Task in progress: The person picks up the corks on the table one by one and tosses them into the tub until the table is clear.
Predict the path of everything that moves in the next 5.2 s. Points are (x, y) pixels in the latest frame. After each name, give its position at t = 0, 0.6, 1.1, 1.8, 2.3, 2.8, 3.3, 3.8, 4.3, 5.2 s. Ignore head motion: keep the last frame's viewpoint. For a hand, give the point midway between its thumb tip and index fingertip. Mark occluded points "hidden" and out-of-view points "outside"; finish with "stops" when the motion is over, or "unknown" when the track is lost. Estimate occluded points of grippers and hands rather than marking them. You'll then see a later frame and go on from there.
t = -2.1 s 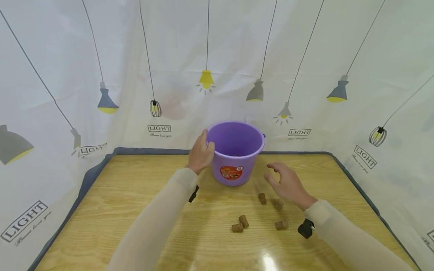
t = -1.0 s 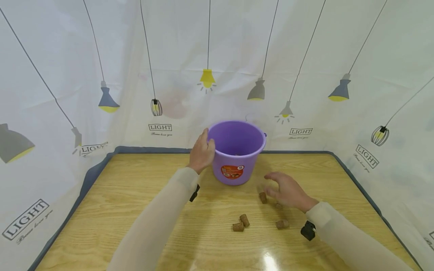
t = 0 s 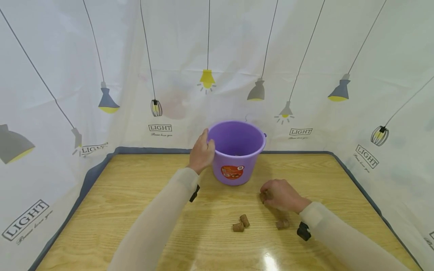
brown cork: (263, 197) (263, 194) (263, 188) (263, 175) (262, 162) (261, 152) (256, 144) (250, 142) hidden hidden
right hand: (261, 194) (262, 192) (262, 189) (259, 176) (260, 161) (259, 153) (254, 146) (248, 145) (248, 141) (254, 143)

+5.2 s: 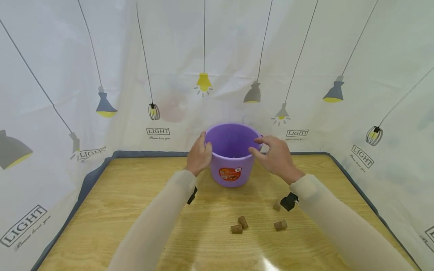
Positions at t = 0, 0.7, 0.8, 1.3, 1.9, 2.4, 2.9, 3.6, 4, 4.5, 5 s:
light tan cork: (277, 205) (277, 205) (277, 205) (277, 205) (277, 205) (277, 205) (277, 205) (277, 207) (277, 206) (276, 198) (272, 185)
right hand: (251, 145) (259, 150) (261, 151) (265, 159) (270, 170) (273, 179) (275, 193) (277, 201) (280, 202) (274, 197) (270, 184)

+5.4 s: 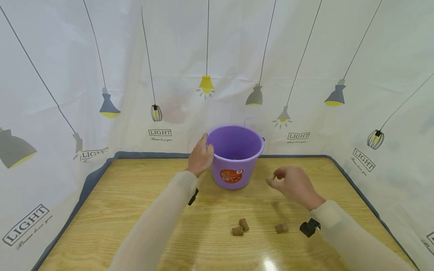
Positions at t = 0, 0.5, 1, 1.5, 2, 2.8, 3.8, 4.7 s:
light tan cork: (272, 178) (269, 165) (266, 155) (260, 147) (254, 144) (247, 145) hidden hidden
right hand: (268, 177) (267, 165) (264, 155) (258, 149) (251, 147) (244, 148) (251, 146) (256, 152)

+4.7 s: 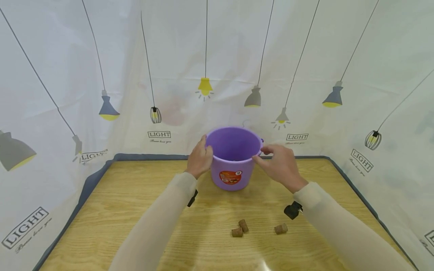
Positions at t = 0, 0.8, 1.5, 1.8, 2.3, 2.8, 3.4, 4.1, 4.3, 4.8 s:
brown cork: (281, 229) (281, 229) (281, 229) (281, 229) (281, 229) (281, 229) (281, 229) (280, 229) (278, 226) (273, 215)
right hand: (254, 153) (259, 166) (262, 180) (264, 187) (268, 200) (273, 213) (276, 223) (276, 224) (276, 221) (270, 211)

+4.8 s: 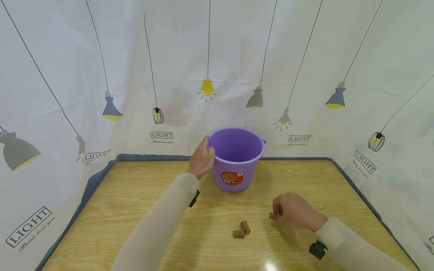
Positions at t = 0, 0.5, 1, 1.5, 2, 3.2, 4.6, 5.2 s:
brown cork: (275, 217) (270, 205) (266, 195) (263, 185) (261, 176) (256, 154) (249, 147) hidden
right hand: (272, 213) (268, 203) (264, 194) (261, 186) (259, 176) (256, 156) (249, 151) (248, 150)

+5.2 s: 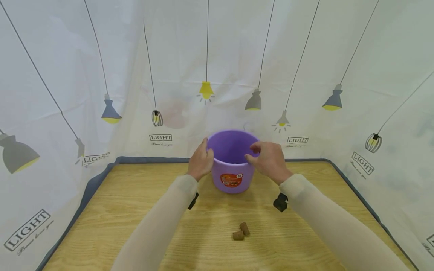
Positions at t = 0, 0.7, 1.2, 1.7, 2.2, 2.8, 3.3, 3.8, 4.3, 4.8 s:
right hand: (246, 152) (247, 153) (248, 156) (248, 160) (249, 166) (248, 171) (247, 180) (246, 186) (245, 194) (244, 203)

